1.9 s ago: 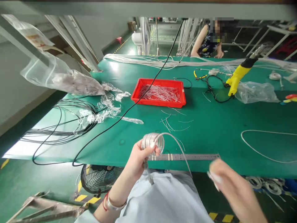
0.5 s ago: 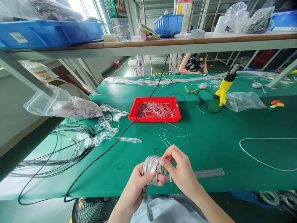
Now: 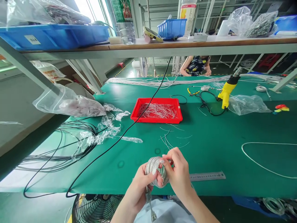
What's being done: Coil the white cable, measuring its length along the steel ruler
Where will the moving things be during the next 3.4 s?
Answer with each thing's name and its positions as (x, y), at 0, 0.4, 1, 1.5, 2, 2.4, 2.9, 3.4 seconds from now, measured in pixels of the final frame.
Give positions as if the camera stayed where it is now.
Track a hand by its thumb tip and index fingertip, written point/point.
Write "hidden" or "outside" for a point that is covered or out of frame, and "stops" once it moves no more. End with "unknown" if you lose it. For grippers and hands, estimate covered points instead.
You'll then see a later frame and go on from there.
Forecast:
coiled white cable: (157, 171) (120, 152) (155, 163) (160, 161) (121, 150) (146, 158) (160, 160) (158, 158)
left hand: (157, 168)/(160, 167) (122, 153)/(121, 149) (158, 163)/(159, 161) (165, 165)/(166, 162) (126, 151)/(125, 150) (154, 160)/(153, 161) (166, 164)/(167, 165) (158, 158)/(158, 157)
right hand: (161, 159)/(164, 159) (172, 169)/(168, 170) (168, 145)/(162, 148) (173, 143)/(168, 145) (170, 159)/(170, 160) (167, 160)/(168, 165) (175, 137)/(171, 142) (171, 139)/(170, 140)

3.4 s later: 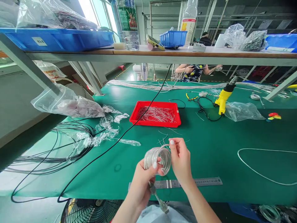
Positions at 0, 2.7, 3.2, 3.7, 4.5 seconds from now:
coiled white cable: (158, 161) (141, 207) (143, 206) (144, 175) (132, 178)
right hand: (171, 142)/(170, 143) outside/(142, 215) outside/(152, 182) (161, 179)/(159, 170) (171, 177)/(173, 177)

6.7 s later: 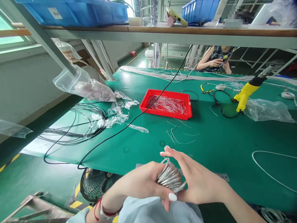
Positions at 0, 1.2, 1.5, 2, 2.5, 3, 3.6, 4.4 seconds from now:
coiled white cable: (169, 177) (173, 172) (170, 162) (175, 167) (177, 170) (174, 179) (176, 181) (178, 180)
thin white twist tie: hidden (177, 166) hidden hidden hidden hidden hidden (186, 168)
left hand: (179, 203)/(169, 198) (184, 186)/(176, 184) (173, 177)/(168, 177) (176, 175)/(176, 163) (181, 173)/(185, 165) (183, 174)/(182, 171) (183, 177)/(182, 167) (184, 176)/(185, 167)
right hand: (174, 201)/(167, 150) (176, 169)/(181, 153) (173, 168)/(181, 159) (183, 162)/(184, 175) (191, 162)/(191, 174) (188, 169)/(187, 167) (190, 167)/(185, 169) (189, 170)/(188, 169)

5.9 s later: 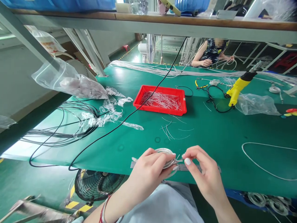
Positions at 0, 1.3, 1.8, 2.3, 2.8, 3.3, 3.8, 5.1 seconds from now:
coiled white cable: (166, 161) (168, 170) (164, 158) (160, 153) (160, 202) (161, 154) (162, 204) (164, 153)
thin white twist tie: (180, 160) (178, 165) (177, 159) (174, 156) (173, 157) (172, 157) hidden (178, 157)
left hand: (175, 167)/(174, 160) (174, 171)/(174, 162) (173, 164)/(173, 157) (168, 160)/(173, 152) (176, 203)/(174, 188) (168, 161)/(172, 154) (180, 216)/(179, 196) (171, 162)/(175, 154)
right hand: (183, 160)/(183, 158) (186, 162)/(182, 159) (180, 157)/(179, 160) (178, 157)/(176, 158) (179, 177)/(175, 185) (176, 160)/(175, 158) (182, 191)/(179, 192) (178, 161)/(177, 162)

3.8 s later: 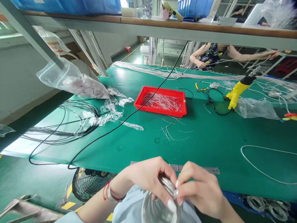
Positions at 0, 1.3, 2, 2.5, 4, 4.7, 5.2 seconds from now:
coiled white cable: (161, 202) (164, 152) (168, 178) (163, 153) (169, 173) (162, 162) (135, 158)
thin white twist tie: hidden (177, 157) (176, 167) (175, 159) (173, 161) (162, 152) hidden
left hand: (178, 214)/(177, 195) (171, 161)/(175, 154) (175, 175)/(174, 166) (170, 161)/(172, 155) (175, 167)/(172, 151) (152, 156)/(159, 160) (137, 151)/(135, 153)
right hand: (181, 190)/(178, 191) (178, 161)/(176, 162) (180, 169)/(178, 173) (178, 160)/(177, 161) (176, 166)/(172, 157) (165, 159)/(161, 157) (144, 157)/(142, 150)

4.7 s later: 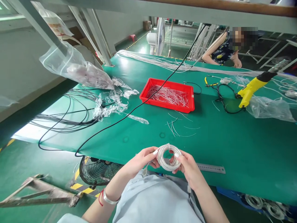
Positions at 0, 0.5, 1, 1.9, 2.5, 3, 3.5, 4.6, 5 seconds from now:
coiled white cable: (169, 157) (141, 152) (142, 152) (139, 147) (139, 148) (139, 147) (137, 145) (138, 151) (140, 148)
left hand: (159, 150)/(165, 154) (144, 145)/(142, 147) (142, 148)/(143, 144) (134, 156)/(140, 155) (138, 159)/(137, 156) (138, 158)/(138, 156) (140, 152)/(137, 152) (135, 151)/(132, 140) (136, 145)/(140, 140)
right hand: (172, 154)/(167, 152) (151, 151)/(148, 143) (158, 147)/(154, 146) (159, 159)/(157, 158) (158, 161)/(156, 160) (153, 160)/(152, 161) (151, 155)/(147, 154) (139, 148)/(140, 149) (141, 162)/(148, 147)

